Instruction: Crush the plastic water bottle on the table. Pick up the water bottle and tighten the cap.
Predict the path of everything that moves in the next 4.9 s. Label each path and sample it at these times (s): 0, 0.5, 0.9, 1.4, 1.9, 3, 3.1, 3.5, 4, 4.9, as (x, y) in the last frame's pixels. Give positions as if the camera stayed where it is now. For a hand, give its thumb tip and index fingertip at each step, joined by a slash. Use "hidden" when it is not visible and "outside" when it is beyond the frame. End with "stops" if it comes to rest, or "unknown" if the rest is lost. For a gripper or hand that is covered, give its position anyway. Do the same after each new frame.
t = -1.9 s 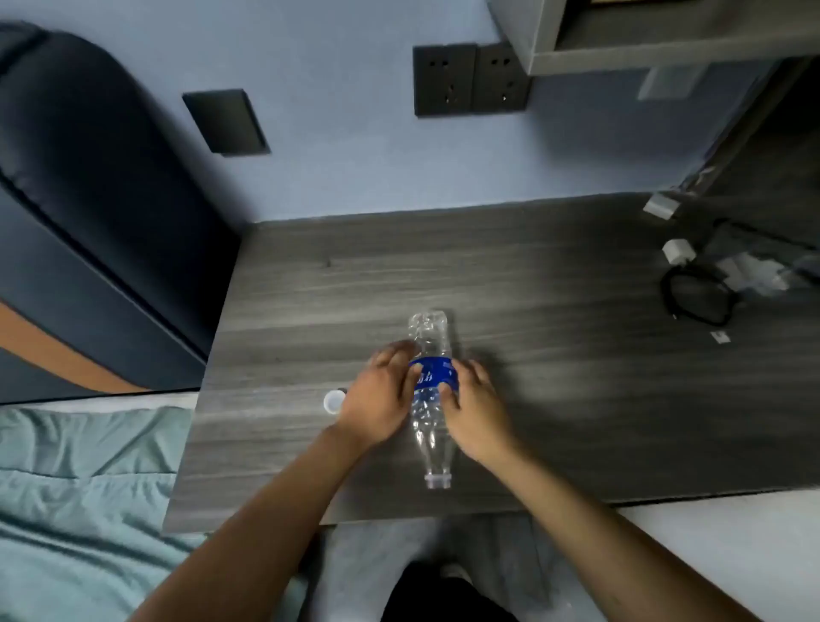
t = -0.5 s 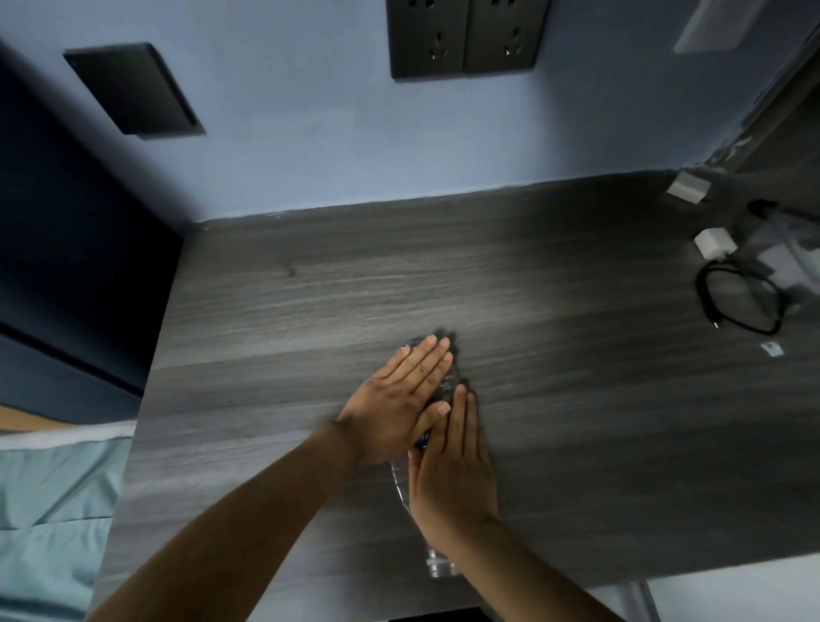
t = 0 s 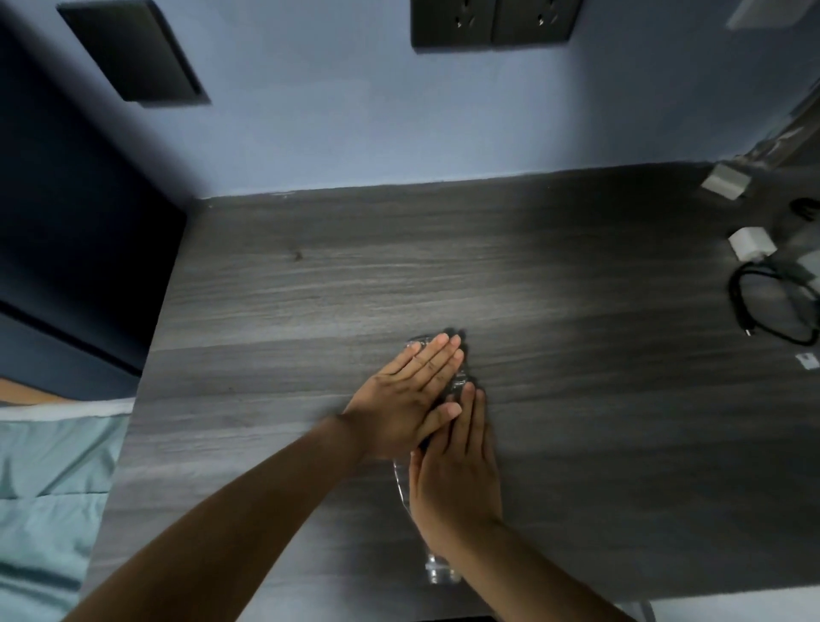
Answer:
clear plastic water bottle with blue label: (430, 445) (427, 451) (429, 447) (434, 447) (435, 442) (488, 446) (499, 445) (509, 442) (516, 457) (538, 495)
white bottle cap: (305, 443) (305, 443) (305, 443) (305, 443) (305, 443) (305, 443) (306, 452) (318, 449) (363, 457) (382, 465)
left hand: (457, 404)/(460, 347) (455, 405)/(458, 347) (453, 402)/(462, 346) (449, 387)/(463, 344) (452, 389)/(470, 362) (356, 435)/(348, 396) (340, 463)/(334, 401) (328, 460)/(331, 435) (380, 490)/(378, 442) (399, 503)/(402, 450)
right hand: (424, 451)/(458, 429) (412, 453)/(447, 414) (431, 485)/(441, 451) (429, 503)/(380, 503) (391, 492)/(379, 485) (429, 483)/(425, 473) (432, 479)/(433, 461) (426, 448)/(440, 439) (428, 451)/(441, 436) (436, 472)/(460, 468)

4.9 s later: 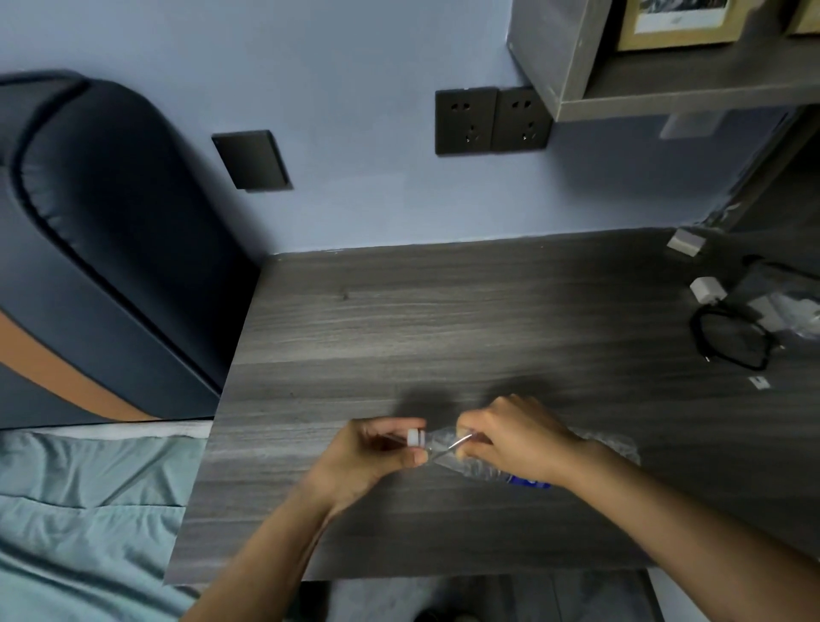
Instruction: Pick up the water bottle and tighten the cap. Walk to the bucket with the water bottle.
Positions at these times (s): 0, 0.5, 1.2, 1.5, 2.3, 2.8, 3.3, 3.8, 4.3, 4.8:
clear plastic water bottle with blue label: (528, 459) (528, 472) (528, 484) (530, 490) (515, 490) (529, 561) outside outside outside outside
white bottle cap: (414, 437) (413, 444) (409, 463) (411, 467) (407, 457) (417, 481) (456, 569) outside outside outside
left hand: (427, 455)/(429, 420) (419, 457)/(421, 441) (413, 455)/(418, 450) (415, 462)/(422, 462) (409, 467)/(415, 458) (410, 485)/(420, 477) (378, 600)/(382, 621) outside outside outside
right hand: (453, 442)/(471, 441) (451, 453)/(472, 451) (448, 461)/(465, 458) (450, 470)/(462, 464) (500, 520)/(505, 486) (521, 573)/(547, 569) outside outside outside outside

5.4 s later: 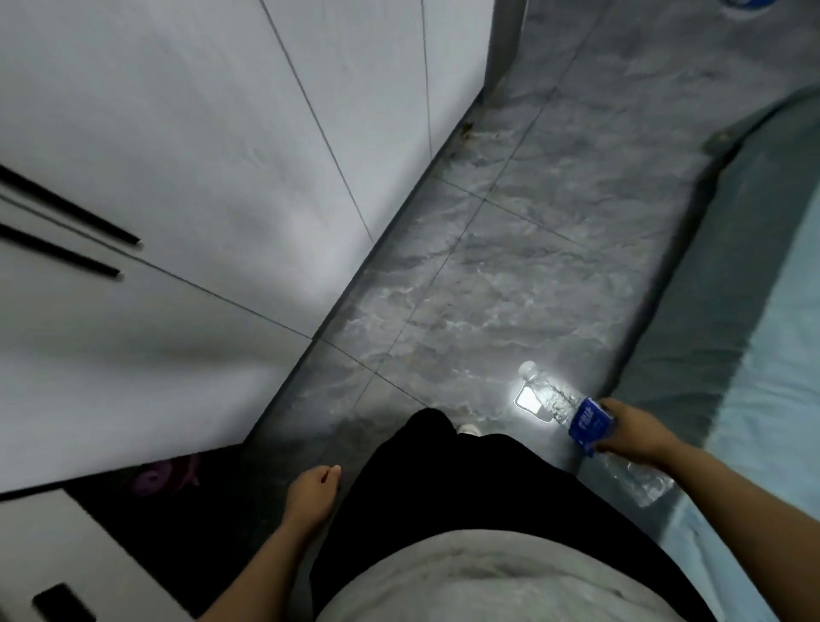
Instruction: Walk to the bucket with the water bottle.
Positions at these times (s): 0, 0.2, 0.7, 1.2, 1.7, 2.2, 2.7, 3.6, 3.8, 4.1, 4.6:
clear plastic water bottle with blue label: (589, 426) (601, 412) (636, 430) (727, 299) (772, 244) outside outside outside outside outside outside
white bottle cap: (528, 371) (549, 354) (613, 363) (709, 238) (750, 195) outside outside outside outside outside outside
left hand: (335, 468)/(335, 497) (340, 417)/(337, 440) (412, 271)/(403, 290) (485, 219)/(490, 223) (568, 95)/(566, 99) (642, 30)/(654, 28) outside outside outside outside outside
right hand: (592, 452)/(597, 416) (597, 437)/(608, 405) (631, 451)/(648, 440) (729, 314)/(741, 306) (772, 251)/(780, 251) outside outside outside outside outside outside

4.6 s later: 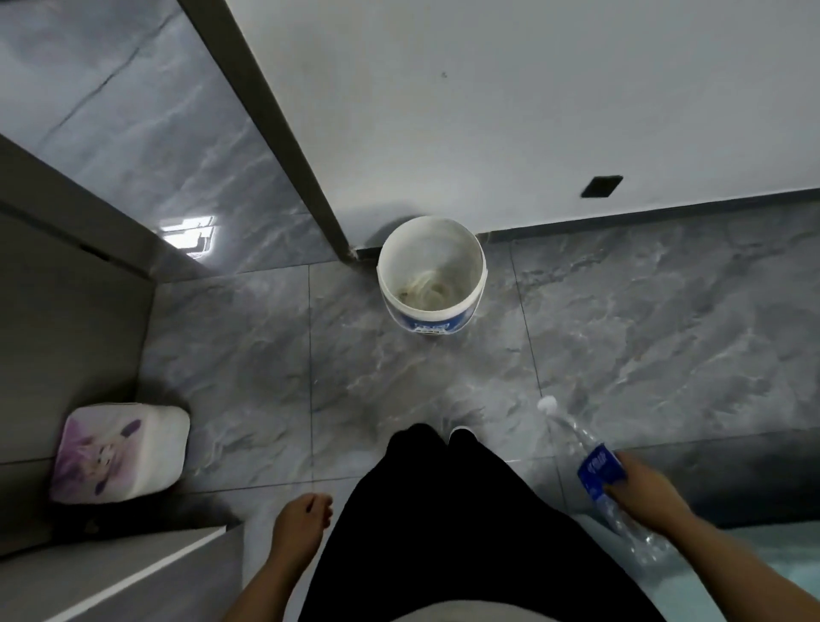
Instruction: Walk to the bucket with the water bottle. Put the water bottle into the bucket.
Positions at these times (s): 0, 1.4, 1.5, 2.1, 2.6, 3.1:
clear plastic water bottle with blue label: (600, 471) (439, 276) (437, 280) (429, 299) stops
white bottle cap: (547, 405) (421, 248) (420, 253) hidden hidden hidden
left hand: (322, 500)/(331, 519) (380, 260)/(374, 256) stops
right hand: (610, 489)/(609, 476) (440, 271)/(442, 275) (439, 275)/(440, 278) (430, 299)/(434, 298) (428, 307)/(435, 305) (432, 305)/(433, 309)

